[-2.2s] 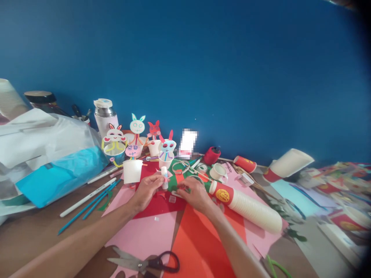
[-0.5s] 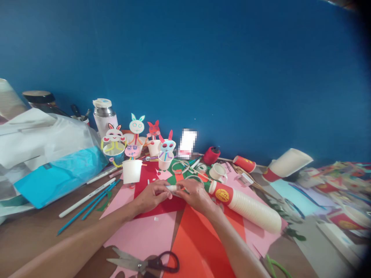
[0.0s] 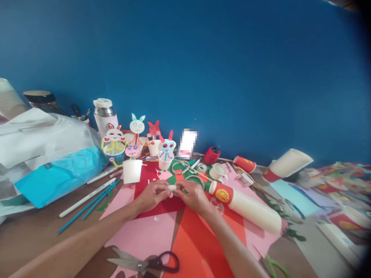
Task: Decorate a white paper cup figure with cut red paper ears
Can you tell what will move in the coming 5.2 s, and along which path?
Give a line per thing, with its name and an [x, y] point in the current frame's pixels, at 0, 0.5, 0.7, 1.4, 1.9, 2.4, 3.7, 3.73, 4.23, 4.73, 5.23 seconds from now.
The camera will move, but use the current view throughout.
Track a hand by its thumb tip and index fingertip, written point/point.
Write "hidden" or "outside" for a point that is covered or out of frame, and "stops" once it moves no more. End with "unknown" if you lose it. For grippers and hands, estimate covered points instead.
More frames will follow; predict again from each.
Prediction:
white glue stick: [172, 188] [176, 178] stops
white paper cup figure with pink face: [132, 170] [132, 170] [132, 170] [132, 170] [132, 170] [134, 172] [157, 195] stops
left hand: [172, 192]/[172, 199] [164, 177]/[167, 182] [165, 179]/[167, 184] [169, 189]/[169, 195] [167, 177]/[170, 188] [138, 159]/[138, 159] [163, 183]/[161, 191] [163, 183]/[161, 191] [163, 185]/[161, 193] [163, 183]/[161, 192] [164, 182]/[163, 188]
right hand: [176, 191]/[175, 187] [186, 179]/[184, 176] [185, 179]/[183, 174] [174, 191]/[170, 191] [177, 186]/[175, 188] [179, 185]/[178, 188] [177, 184]/[176, 187] [176, 184]/[176, 187] [174, 185]/[176, 189] [176, 184]/[175, 188] [180, 181]/[177, 184]

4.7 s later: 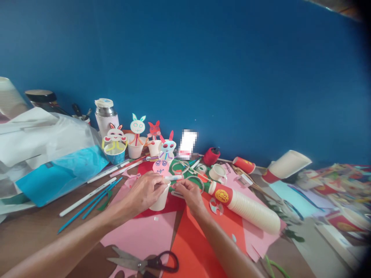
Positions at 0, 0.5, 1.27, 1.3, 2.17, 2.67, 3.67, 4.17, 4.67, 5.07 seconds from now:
white paper cup figure with pink face: [159, 197] [160, 195] [160, 198] [160, 198] [160, 199] [160, 199] [160, 197] [150, 180] [141, 176] [133, 169]
left hand: [163, 183]/[161, 192] [164, 181]/[163, 187] [166, 187]/[168, 192] [166, 187]/[168, 192] [166, 187]/[163, 195] [165, 187]/[160, 195] [165, 184]/[161, 193] [153, 171]/[152, 177] [146, 164]/[144, 169] [139, 158]/[137, 163]

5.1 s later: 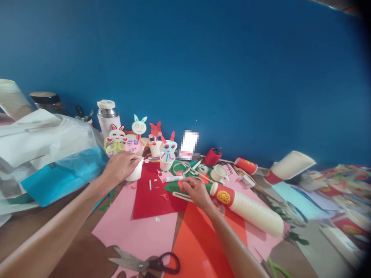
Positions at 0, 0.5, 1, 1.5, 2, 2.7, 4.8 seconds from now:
white paper cup figure with pink face: [134, 170] [131, 167] [126, 167] [130, 172] [133, 173] [131, 175] [119, 178]
left hand: [140, 159]/[139, 163] [134, 156]/[132, 161] [130, 155]/[128, 161] [135, 160]/[133, 164] [140, 161]/[136, 166] [135, 161]/[134, 167] [124, 166]/[120, 172]

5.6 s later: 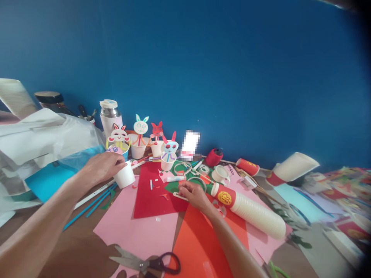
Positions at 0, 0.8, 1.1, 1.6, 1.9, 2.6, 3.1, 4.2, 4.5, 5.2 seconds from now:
small orange-red paper strip: hidden hidden [183, 185] [183, 185] [183, 185] hidden hidden [168, 197] [166, 205] [164, 209]
right hand: [182, 188]/[179, 191] [183, 185]/[180, 187] [193, 177]/[189, 178] [188, 182]/[185, 182] [182, 187]/[183, 186] [182, 187]/[184, 183] [186, 184]/[185, 187] [176, 190]/[175, 189] [178, 186]/[176, 180] [187, 188]/[183, 186]

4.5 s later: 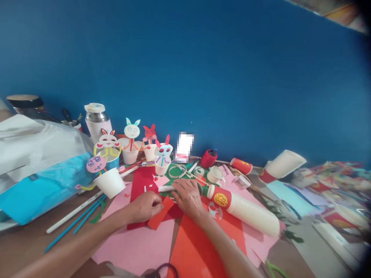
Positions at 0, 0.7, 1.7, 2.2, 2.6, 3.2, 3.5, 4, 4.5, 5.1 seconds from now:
white glue stick: [166, 188] [173, 192] [176, 199] stops
left hand: [161, 206]/[153, 210] [161, 211]/[150, 214] [156, 188]/[152, 195] [156, 188]/[154, 194] [155, 187]/[149, 196] [155, 188]/[147, 198] [155, 190]/[149, 198] [155, 191]/[152, 198] [145, 177]/[150, 176] [161, 199]/[162, 195]
right hand: [174, 192]/[171, 186] [183, 193]/[179, 191] [184, 193]/[183, 191] [195, 178]/[193, 178] [193, 179]/[194, 184] [183, 190]/[182, 193] [174, 198]/[174, 198] [161, 225]/[163, 212] [168, 212]/[169, 214] [176, 195]/[177, 193]

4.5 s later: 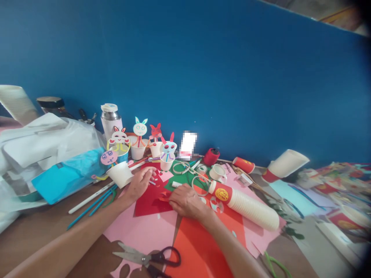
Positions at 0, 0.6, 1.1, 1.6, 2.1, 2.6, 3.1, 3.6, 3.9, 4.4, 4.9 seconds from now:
small orange-red paper strip: [166, 198] [170, 208] [170, 208] [170, 208] [170, 208] [170, 208] [170, 208] [171, 211] [172, 198] [157, 171] [157, 170]
left hand: [152, 170]/[156, 170] [165, 190]/[167, 187] [166, 190]/[167, 187] [168, 190]/[166, 187] [167, 189]/[167, 187] [159, 181]/[164, 181] [161, 182]/[165, 183] [163, 182]/[165, 187] [172, 191]/[169, 198] [159, 174]/[157, 183] [157, 173]/[158, 177]
right hand: [172, 202]/[173, 204] [180, 188]/[180, 186] [183, 188]/[183, 185] [184, 188]/[183, 184] [184, 188]/[184, 184] [176, 192]/[177, 193] [169, 207]/[169, 196] [172, 202]/[172, 199] [180, 185]/[178, 186] [192, 176]/[190, 178] [199, 173]/[195, 174]

